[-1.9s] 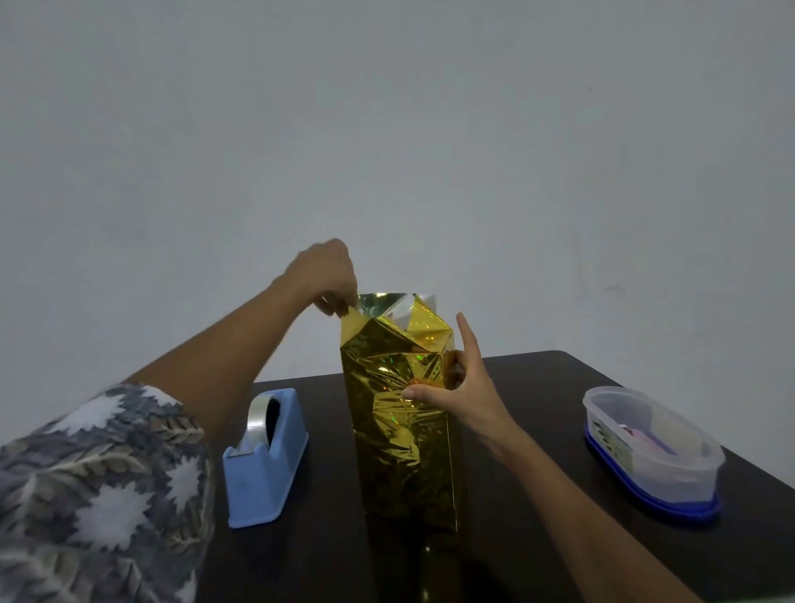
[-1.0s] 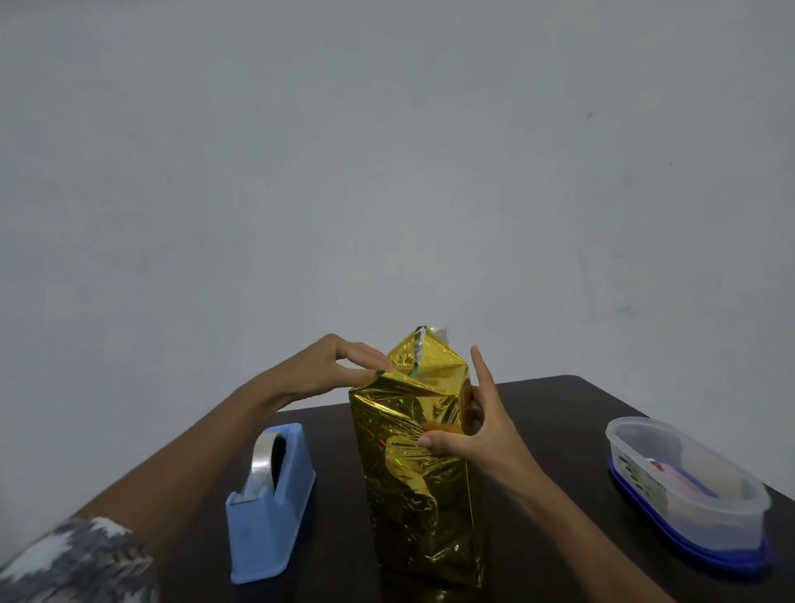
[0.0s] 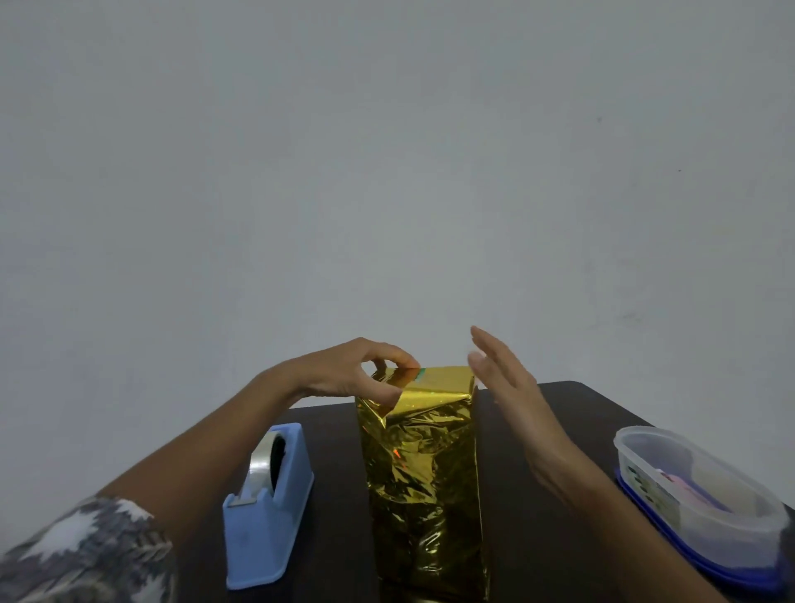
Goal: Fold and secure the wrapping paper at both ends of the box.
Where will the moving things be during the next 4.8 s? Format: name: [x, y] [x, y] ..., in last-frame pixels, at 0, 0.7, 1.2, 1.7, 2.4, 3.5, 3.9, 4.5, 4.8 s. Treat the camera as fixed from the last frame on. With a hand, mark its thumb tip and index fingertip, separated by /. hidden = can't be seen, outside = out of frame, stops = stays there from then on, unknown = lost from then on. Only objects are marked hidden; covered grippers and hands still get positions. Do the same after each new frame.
piece of clear tape: hidden hidden hidden hidden hidden hidden hidden [383, 367] [398, 358]
left hand: [403, 392]/[423, 370] [403, 402]/[406, 357] [410, 430]/[410, 344] [264, 446]/[260, 462] [261, 481]/[254, 492] [251, 503]/[239, 523] [251, 528]/[238, 556] [378, 360]/[386, 370] [402, 355]/[406, 364]
right hand: [465, 352]/[458, 323] [393, 399]/[396, 354] [395, 394]/[400, 360] [400, 390]/[411, 356] [398, 393]/[409, 357] [397, 391]/[406, 365] [397, 398]/[407, 363] stops

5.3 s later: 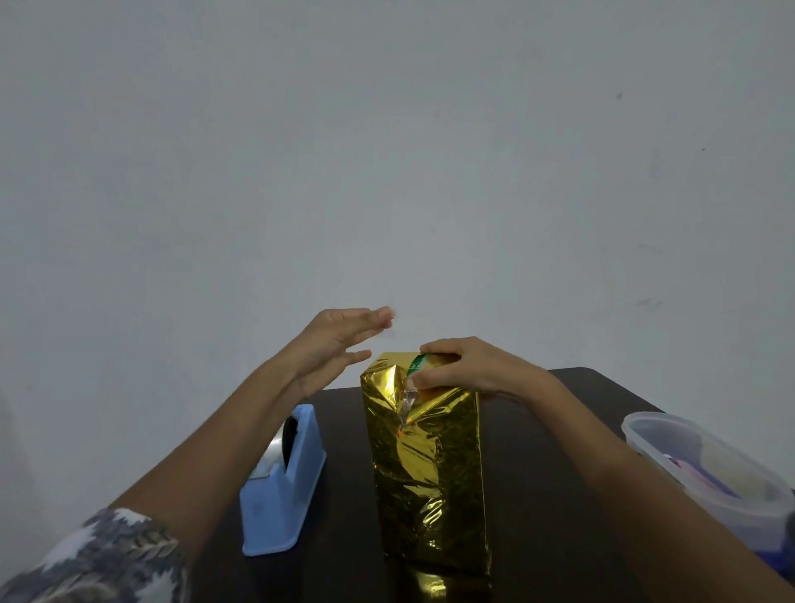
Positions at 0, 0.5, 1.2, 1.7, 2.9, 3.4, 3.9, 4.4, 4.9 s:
piece of clear tape: [391, 323] [364, 307] [389, 336] [394, 335] [389, 325] [408, 342] [417, 355] hidden hidden
left hand: [399, 313]/[403, 321] [385, 375]/[369, 320] [389, 417]/[394, 338] [388, 409]/[396, 328] [402, 348]/[403, 343] [409, 359]/[412, 365] [416, 366]/[425, 362] [418, 368]/[423, 360] [431, 369]/[422, 361]
right hand: [405, 377]/[415, 340] [406, 360]/[417, 322] [403, 359]/[406, 323] [401, 373]/[403, 340] [397, 384]/[408, 346] [400, 383]/[409, 342] [402, 384]/[404, 347] [401, 382]/[402, 355] [400, 383]/[433, 291]

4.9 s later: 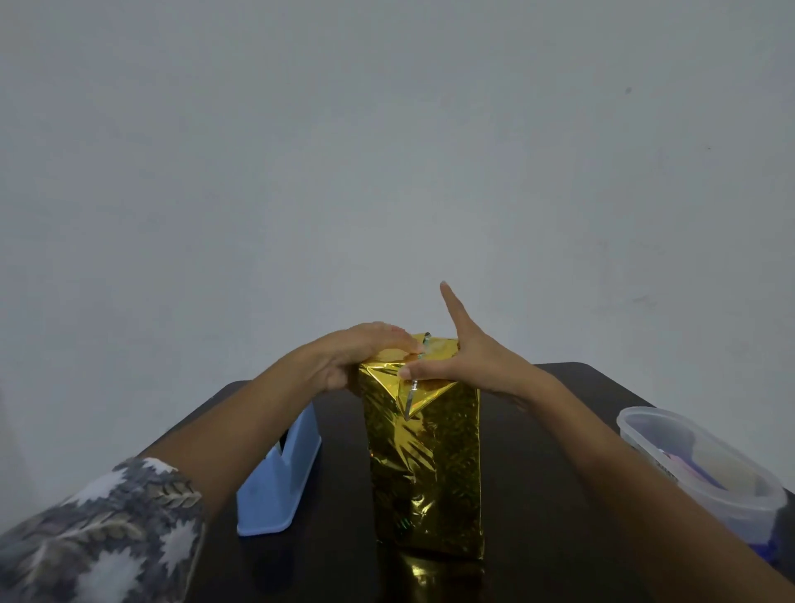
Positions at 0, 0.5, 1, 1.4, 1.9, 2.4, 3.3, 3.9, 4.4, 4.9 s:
left hand: [430, 357]/[421, 348] [370, 274]/[402, 308] [428, 329]/[434, 323] [405, 344]/[409, 310] [326, 269]/[331, 266] [406, 425]/[407, 395] [415, 317]/[414, 319] [385, 309]/[389, 317] [393, 331]/[392, 332] [401, 338]/[388, 337]
right hand: [400, 368]/[436, 277] [453, 348]/[490, 300] [419, 426]/[477, 327] [423, 422]/[478, 330] [419, 428]/[477, 335] [444, 387]/[459, 363] [440, 383]/[452, 351] [418, 329]/[418, 329] [431, 328]/[461, 310] [428, 337]/[460, 322]

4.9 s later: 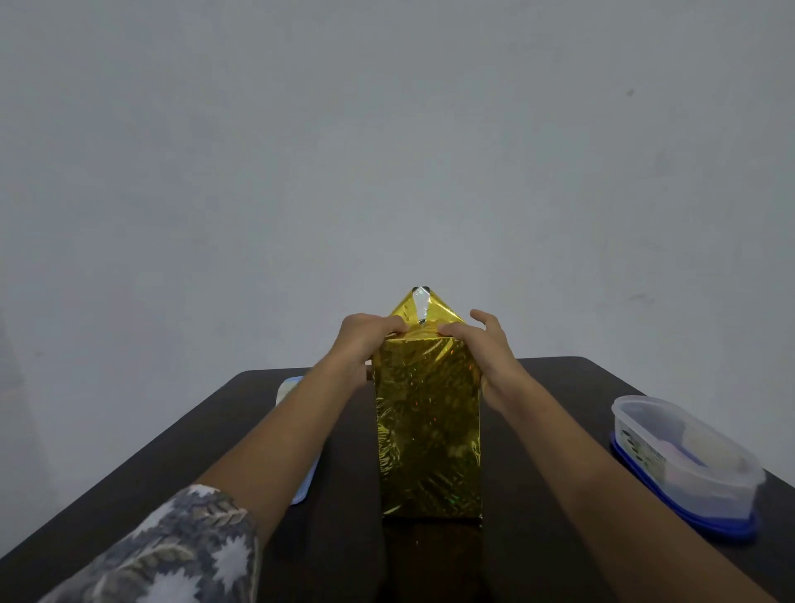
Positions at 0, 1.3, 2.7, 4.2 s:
left hand: [410, 326]/[398, 326] [378, 313]/[372, 333] [291, 412]/[282, 422] [289, 436]/[284, 450]
right hand: [436, 325]/[465, 313] [411, 334]/[428, 343] stops

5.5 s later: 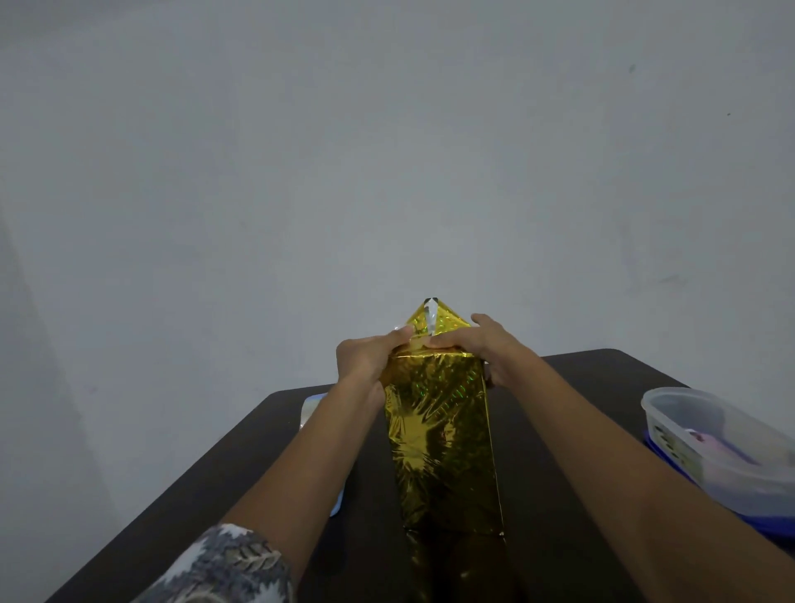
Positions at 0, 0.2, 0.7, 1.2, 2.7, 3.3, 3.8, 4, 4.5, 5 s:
left hand: [419, 328]/[402, 342] [419, 332]/[403, 342] [414, 338]/[386, 344] [393, 334]/[389, 343] [293, 450]/[295, 464] [270, 463]/[273, 468] [438, 309]/[437, 314] [450, 319]/[450, 326] [458, 332]/[451, 337] [458, 333]/[431, 301]
right hand: [421, 340]/[471, 317] [421, 337]/[471, 315] [421, 342]/[471, 316] [422, 329]/[457, 322] [302, 462]/[313, 440] [313, 433]/[307, 396] [419, 363]/[474, 302] [422, 364]/[480, 305] [424, 365]/[482, 302] [425, 366]/[492, 297]

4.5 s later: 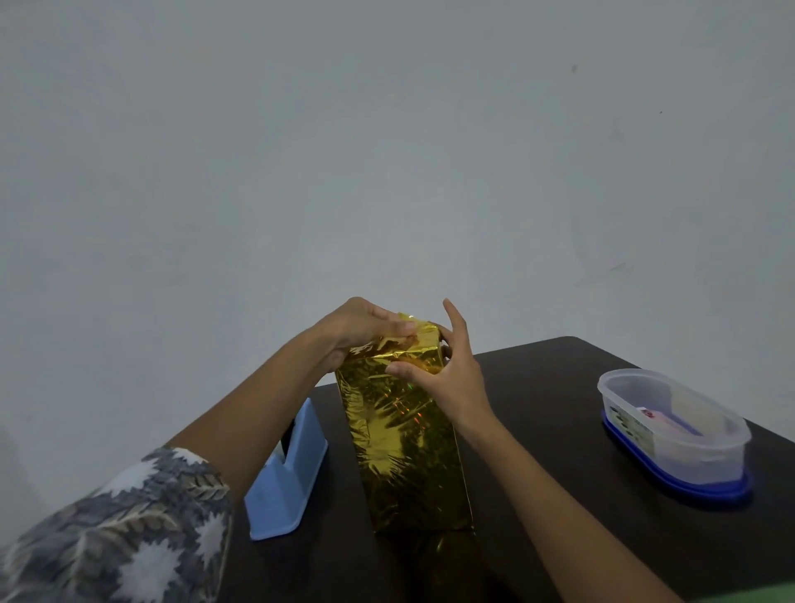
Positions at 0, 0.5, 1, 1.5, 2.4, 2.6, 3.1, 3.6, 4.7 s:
box wrapped in gold foil paper: [405, 431] [406, 430] [402, 432] [407, 441] [405, 418] [406, 414] [408, 417] [411, 420] [416, 412]
left hand: [418, 329]/[412, 335] [419, 331]/[391, 300] [408, 336]/[367, 299] [363, 380]/[375, 364] [368, 339]/[370, 340] [368, 331]/[371, 333] [376, 330]/[367, 341] [381, 339]/[369, 344] [276, 448]/[264, 457]
right hand: [384, 366]/[441, 298] [385, 367]/[450, 292] [380, 372]/[450, 290] [423, 349]/[474, 311] [407, 365]/[430, 335] [402, 331]/[438, 303] [404, 327]/[441, 307] [394, 330]/[412, 333] [393, 334]/[422, 325]

